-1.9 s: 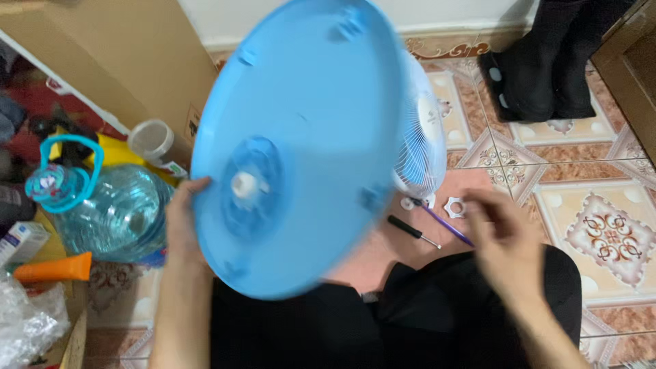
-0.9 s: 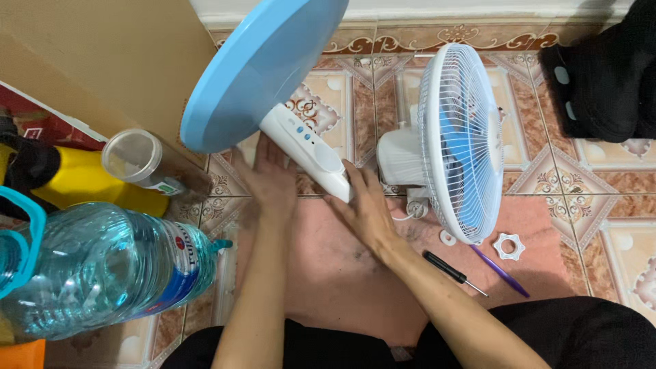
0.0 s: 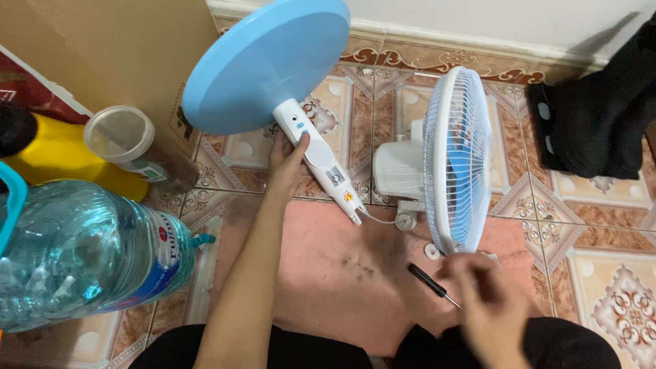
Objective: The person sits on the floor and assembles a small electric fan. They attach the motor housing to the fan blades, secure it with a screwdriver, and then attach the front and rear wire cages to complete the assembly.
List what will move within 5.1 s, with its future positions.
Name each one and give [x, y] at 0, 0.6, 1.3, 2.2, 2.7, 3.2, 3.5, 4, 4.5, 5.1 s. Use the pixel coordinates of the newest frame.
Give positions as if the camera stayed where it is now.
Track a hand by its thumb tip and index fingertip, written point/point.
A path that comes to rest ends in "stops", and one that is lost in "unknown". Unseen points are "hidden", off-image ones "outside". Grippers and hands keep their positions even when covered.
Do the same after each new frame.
fan head with motor and wire cage: [441, 164] [441, 164] [441, 164] [470, 130] [413, 165] [392, 169] [381, 168] [376, 170] [371, 176] [350, 152]
left hand: [308, 136]/[297, 124] [392, 214]/[399, 198] [375, 190]/[375, 184] [446, 112]/[391, 80] [393, 214]/[327, 174] [349, 219]/[318, 185] [358, 214]/[314, 188] [336, 215]/[315, 196] [322, 206]/[327, 199] [292, 190]/[326, 188]
right hand: [460, 268]/[452, 272] [430, 291]/[431, 270] [487, 258]/[495, 246] [481, 197]/[465, 171] [483, 212]/[448, 197] [402, 292]/[390, 264] [389, 250]/[376, 231] [383, 251]/[380, 246] [380, 253]/[377, 252] [338, 278]/[387, 230]

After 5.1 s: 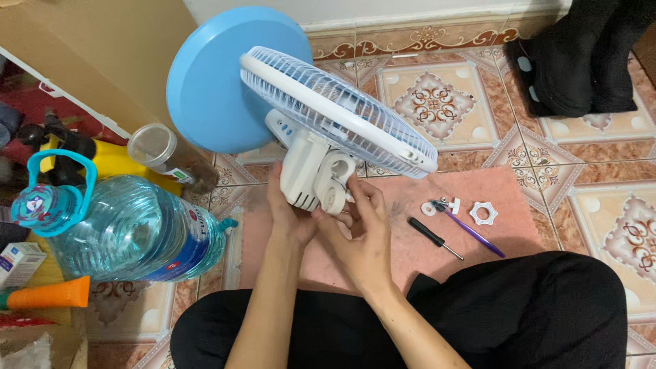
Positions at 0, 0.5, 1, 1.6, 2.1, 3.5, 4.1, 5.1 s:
fan head with motor and wire cage: [330, 131] [322, 119] [348, 141] [359, 155] [380, 157] [421, 146] [425, 158] [397, 164]
black-handled screwdriver: [434, 237] [434, 237] [434, 237] [434, 237] [434, 237] [458, 206] [513, 182] [454, 198]
left hand: [281, 165]/[313, 163] [275, 154]/[311, 158] [298, 164]/[303, 169] [301, 168]/[304, 171] [329, 162]/[311, 165] [436, 174]/[393, 107] [441, 182]/[414, 110] [384, 164]/[364, 98]
right hand: [320, 221]/[356, 179] [308, 208]/[345, 162] [357, 182]/[363, 189] [357, 202]/[364, 207] [375, 208]/[366, 209] [464, 228]/[463, 200] [516, 190]/[528, 161] [447, 188]/[443, 180]

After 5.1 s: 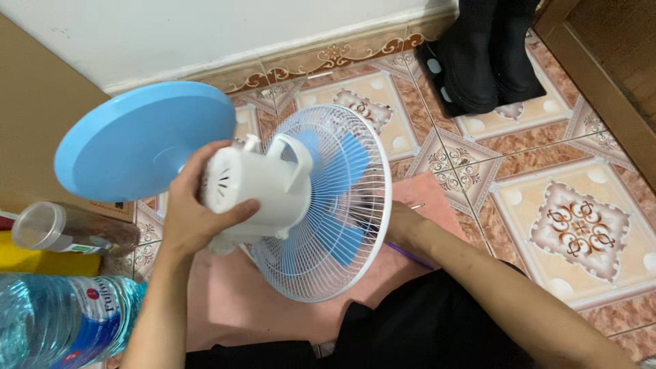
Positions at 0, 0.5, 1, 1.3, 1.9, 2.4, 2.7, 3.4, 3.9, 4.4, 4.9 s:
fan head with motor and wire cage: [295, 199] [285, 214] [308, 221] [312, 222] [312, 224] [302, 228] stops
black-handled screwdriver: [371, 217] [393, 207] [419, 185] [396, 205] [405, 201] [366, 238] [307, 252] [301, 253] [292, 262] [277, 272] [302, 255]
purple toothbrush: [408, 255] [421, 250] [397, 234] stops
small white round washer: hidden hidden [413, 197] hidden hidden hidden [389, 213] stops
left hand: [259, 212]/[227, 147] [248, 234]/[218, 163] [308, 244]/[290, 181] [313, 247]/[296, 183] [334, 247]/[311, 182] [259, 271]/[257, 265] [321, 273]/[317, 266] [313, 265]/[307, 261] stops
right hand: [363, 208]/[362, 198] [376, 222]/[376, 208] [407, 212]/[401, 183] [398, 218]/[381, 214] [390, 219]/[395, 211] [362, 242]/[369, 232] [306, 264]/[308, 251] [300, 262]/[302, 247] [296, 272]/[302, 266] [291, 277]/[281, 282] [292, 269]/[308, 252]

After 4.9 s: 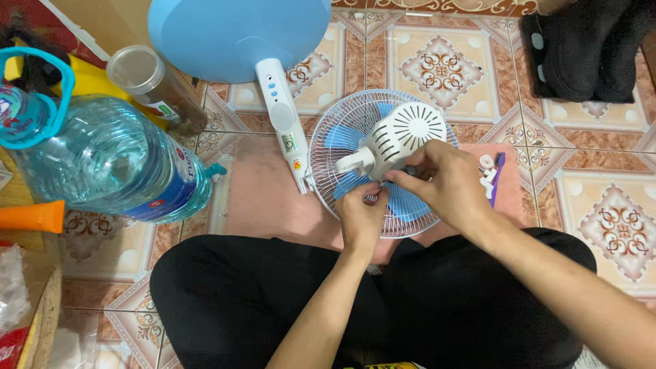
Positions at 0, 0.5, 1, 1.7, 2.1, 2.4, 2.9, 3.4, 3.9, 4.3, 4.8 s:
black-handled screwdriver: [405, 172] [391, 176] [401, 169] [389, 167] [395, 170] [395, 173] [396, 173] [410, 167] [401, 177] [403, 165] [404, 172]
right hand: [392, 181]/[412, 171] [418, 181]/[395, 184] [398, 174]/[412, 168] [398, 180]/[404, 175] [397, 176]/[402, 171] [411, 178]/[398, 177] [407, 177]/[398, 178] [394, 174]/[416, 161] [403, 190]/[404, 192] [399, 176]/[399, 167] [396, 181]/[397, 169]

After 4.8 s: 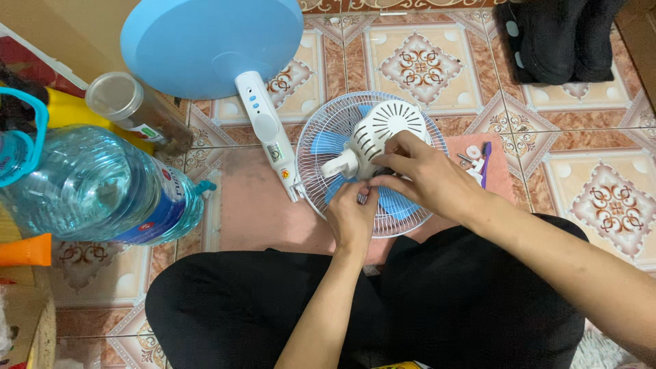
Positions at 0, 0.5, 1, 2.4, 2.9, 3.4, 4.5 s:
black-handled screwdriver: [385, 172] [382, 173] [388, 174] [368, 78] [356, 108] [354, 114] [351, 129]
right hand: [378, 183]/[379, 170] [391, 183]/[376, 172] [391, 183]/[373, 168] [362, 64]/[375, 69] [354, 109]/[356, 106] [349, 119]/[355, 115] [387, 117]/[376, 136]

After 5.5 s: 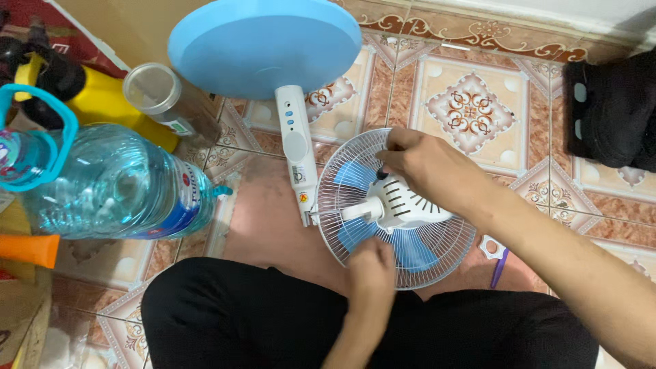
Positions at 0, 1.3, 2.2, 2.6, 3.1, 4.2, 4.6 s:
black-handled screwdriver: [383, 172] [378, 166] [361, 176] [343, 209] [378, 168] stops
left hand: [382, 249]/[385, 254] [344, 169]/[352, 168] [363, 189]/[353, 192] [359, 194]/[351, 202] [362, 197]/[370, 189] [364, 190]/[372, 190] [371, 187]/[377, 189]
right hand: [383, 176]/[389, 173] [374, 178]/[372, 151] [373, 179]/[378, 173] [343, 236]/[345, 210] [379, 179]/[383, 166] [385, 173]/[369, 168] [381, 164]/[402, 167]

